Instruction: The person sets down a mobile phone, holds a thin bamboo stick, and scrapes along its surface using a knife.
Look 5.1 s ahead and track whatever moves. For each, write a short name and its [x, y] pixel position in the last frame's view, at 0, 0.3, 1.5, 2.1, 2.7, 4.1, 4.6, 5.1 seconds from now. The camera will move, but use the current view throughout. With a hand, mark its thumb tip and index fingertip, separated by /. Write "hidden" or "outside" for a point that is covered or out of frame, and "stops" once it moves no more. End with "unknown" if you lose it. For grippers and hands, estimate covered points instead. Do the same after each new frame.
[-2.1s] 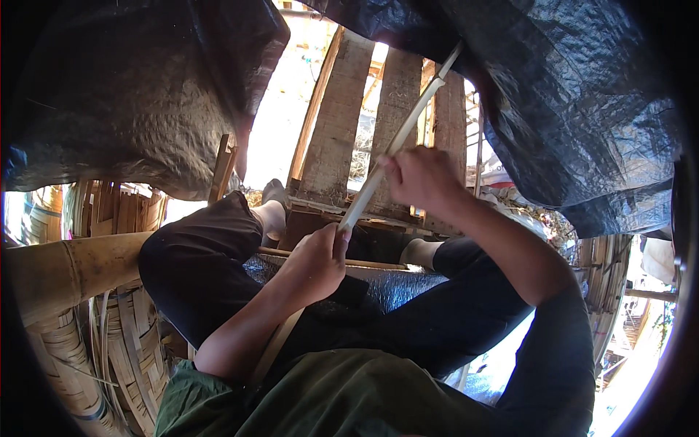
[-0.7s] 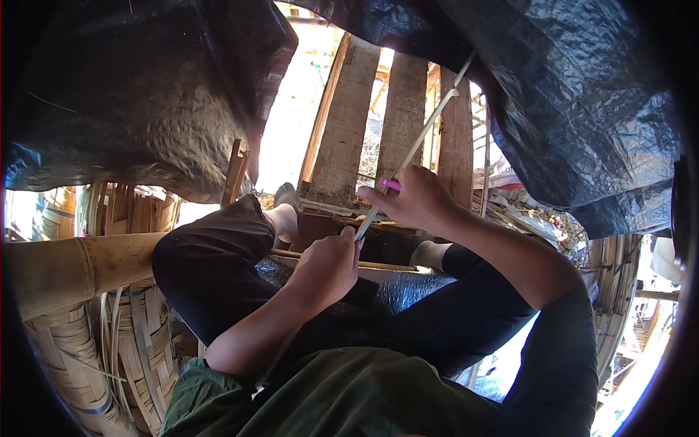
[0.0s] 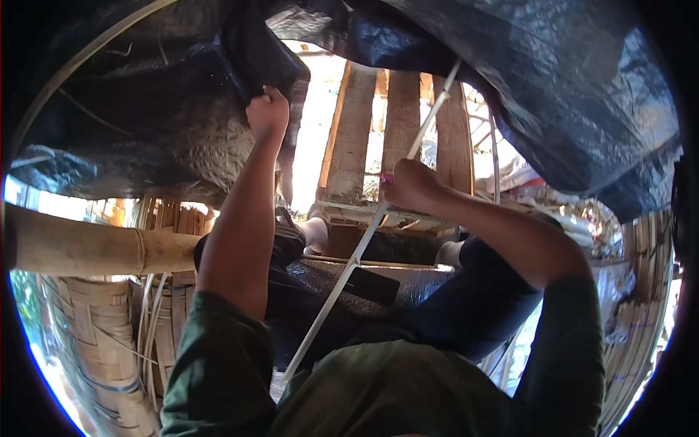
thin bamboo stick: [378, 216] [375, 218] [373, 194] [370, 196] [367, 202] [372, 194] stops
knife with pink handle: [384, 177] [379, 177] [388, 164] [368, 204] [385, 178] [388, 170] [386, 169] [390, 160]
left hand: [274, 91]/[270, 102] [267, 101]/[301, 86] [368, 211]/[366, 227] [357, 225]/[349, 225] [359, 226]/[349, 224] [364, 214]/[357, 236] stops
right hand: [385, 189]/[402, 190] [386, 191]/[396, 190] [386, 167]/[409, 185] [375, 201]/[392, 205] [388, 184]/[399, 188] [393, 165]/[400, 178] [399, 165]/[413, 178] [397, 163]/[406, 170]

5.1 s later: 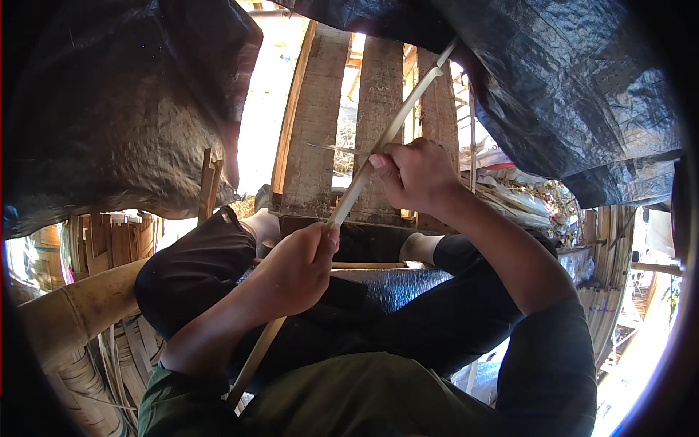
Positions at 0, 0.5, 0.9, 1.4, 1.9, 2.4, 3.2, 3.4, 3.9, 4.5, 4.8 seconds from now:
thin bamboo stick: [345, 204] [345, 208] [347, 208] [341, 208] [348, 213] [322, 190] [315, 191] [313, 191] [312, 187] [331, 190] [335, 194]
knife with pink handle: [367, 154] [384, 135] [397, 123] [382, 151] [397, 134] [389, 120] [355, 109] [354, 108] [342, 108] [353, 144] [345, 167]
left hand: [333, 232]/[327, 254] [336, 237]/[324, 251] [334, 239]/[322, 250] [328, 245]/[316, 251] [332, 253]/[316, 258] [313, 231]/[302, 229] [303, 200]/[308, 191] [306, 194]/[312, 179] [331, 216]/[319, 148] [334, 204]/[336, 188] [335, 215]/[324, 208]
right hand: [377, 159]/[385, 166] [383, 144]/[396, 155] [396, 134]/[409, 145] [389, 145]/[408, 157] [400, 140]/[420, 156] [373, 133]/[398, 152] [349, 130]/[369, 135] [351, 129]/[369, 134] [339, 128]/[362, 132] [357, 143]/[366, 151] [355, 175]/[370, 180]

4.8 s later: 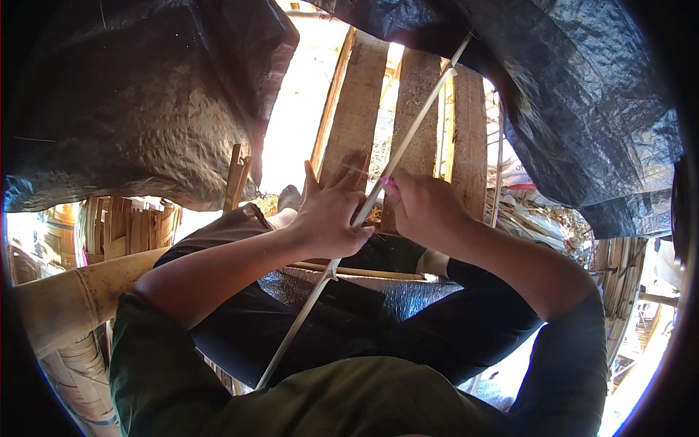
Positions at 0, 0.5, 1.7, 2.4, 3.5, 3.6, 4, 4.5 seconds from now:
thin bamboo stick: [367, 205] [367, 207] [366, 203] [364, 208] [367, 224] [369, 221] [338, 217] [374, 218]
knife with pink handle: [380, 180] [405, 138] [399, 139] [388, 169] [386, 161] [378, 167] [353, 169] [399, 147]
left hand: [365, 226]/[355, 217] [362, 232]/[350, 228] [370, 206]/[368, 234] [364, 214]/[348, 243] [373, 256]/[356, 257] [375, 263]/[352, 260] [329, 196]/[319, 224] [373, 233]/[351, 216]
right hand: [390, 189]/[403, 195] [395, 160]/[409, 174] [405, 143]/[421, 165] [389, 179]/[404, 180] [386, 181]/[402, 195] [381, 186]/[396, 200] [357, 188]/[369, 204] [402, 165]/[417, 172]

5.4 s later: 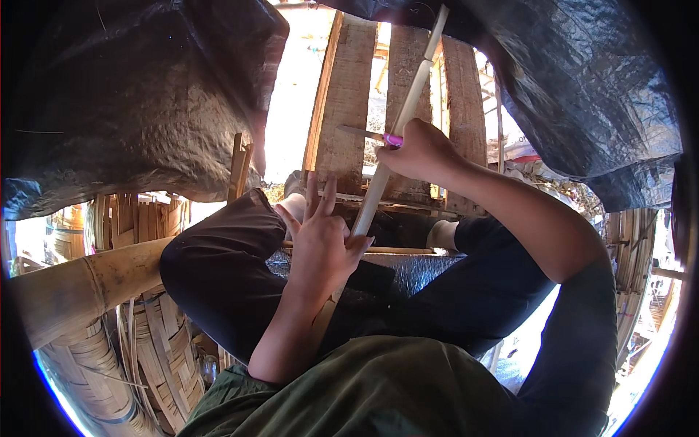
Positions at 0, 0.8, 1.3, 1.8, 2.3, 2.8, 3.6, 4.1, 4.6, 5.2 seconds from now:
knife with pink handle: [386, 138] [385, 111] [383, 130] [389, 155] [384, 181] [379, 188] [381, 186] [405, 145] [407, 134] [385, 160]
left hand: [362, 241]/[342, 246] [361, 199]/[370, 225] [358, 189]/[364, 215] [360, 199]/[368, 226] [361, 193]/[368, 221] [356, 199]/[364, 231] [358, 204]/[358, 232] [352, 209]/[353, 239] [352, 212]/[352, 245] [353, 208]/[356, 239]
right hand: [381, 151]/[410, 157] [386, 128]/[398, 145] [384, 131]/[402, 154] [391, 169]/[403, 170] [393, 183]/[403, 184] [395, 177]/[405, 172] [393, 184]/[401, 178] [404, 155]/[413, 155] [406, 145]/[417, 149] [386, 164]/[404, 169]

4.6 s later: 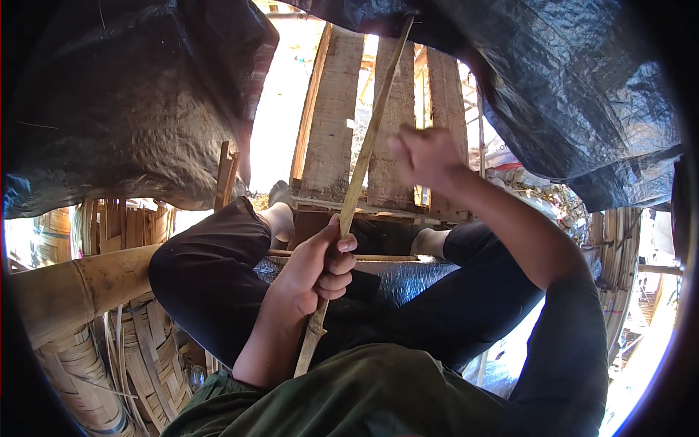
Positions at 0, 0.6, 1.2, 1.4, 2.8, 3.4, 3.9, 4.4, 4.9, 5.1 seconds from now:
knife with pink handle: [391, 141] [370, 166] [347, 145] [363, 139] [365, 168] [365, 179] [371, 150] [386, 128] [355, 194] [368, 164]
left hand: [338, 217]/[340, 248] [339, 213]/[343, 242] [337, 203]/[344, 231] [337, 206]/[336, 235] [330, 213]/[336, 247] [330, 212]/[338, 249] [328, 215]/[336, 253] [337, 221]/[341, 260] [336, 220]/[340, 256] [332, 218]/[333, 252]
right hand: [390, 151]/[400, 156] [371, 170]/[388, 174] [354, 155]/[375, 173] [369, 142]/[379, 163] [371, 163]/[390, 182] [371, 161]/[391, 179] [382, 135]/[398, 155] [390, 124]/[405, 142] [377, 166]/[394, 186] [378, 160]/[395, 183]

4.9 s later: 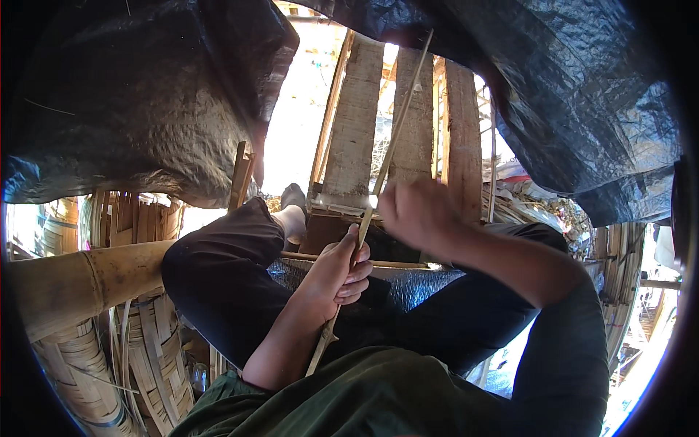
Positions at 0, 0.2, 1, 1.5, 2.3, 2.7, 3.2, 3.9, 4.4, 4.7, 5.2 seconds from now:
thin bamboo stick: [368, 211] [364, 207] [355, 205] [345, 208] [356, 203] [357, 204] [361, 205] [357, 202] [352, 202] [349, 203] [355, 204]
knife with pink handle: [375, 201] [388, 173] [370, 211] [362, 213] [369, 190] [379, 160] [373, 190] [372, 181] [365, 191] [371, 175] [384, 147]
left hand: [356, 226]/[359, 262] [351, 224]/[352, 258] [345, 227]/[340, 258] [342, 232]/[334, 259] [343, 228]/[342, 265] [343, 224]/[343, 262] [345, 228]/[345, 266] [345, 228]/[342, 266] [345, 236]/[334, 265] [342, 231]/[334, 264] [345, 228]/[342, 263]
right hand: [397, 175]/[412, 196] [399, 169]/[414, 193] [381, 190]/[401, 210] [372, 192]/[391, 209] [380, 175]/[402, 193] [386, 152]/[405, 177] [383, 168]/[404, 190] [379, 170]/[401, 194] [380, 174]/[399, 197] [383, 166]/[398, 189] [389, 150]/[405, 170]

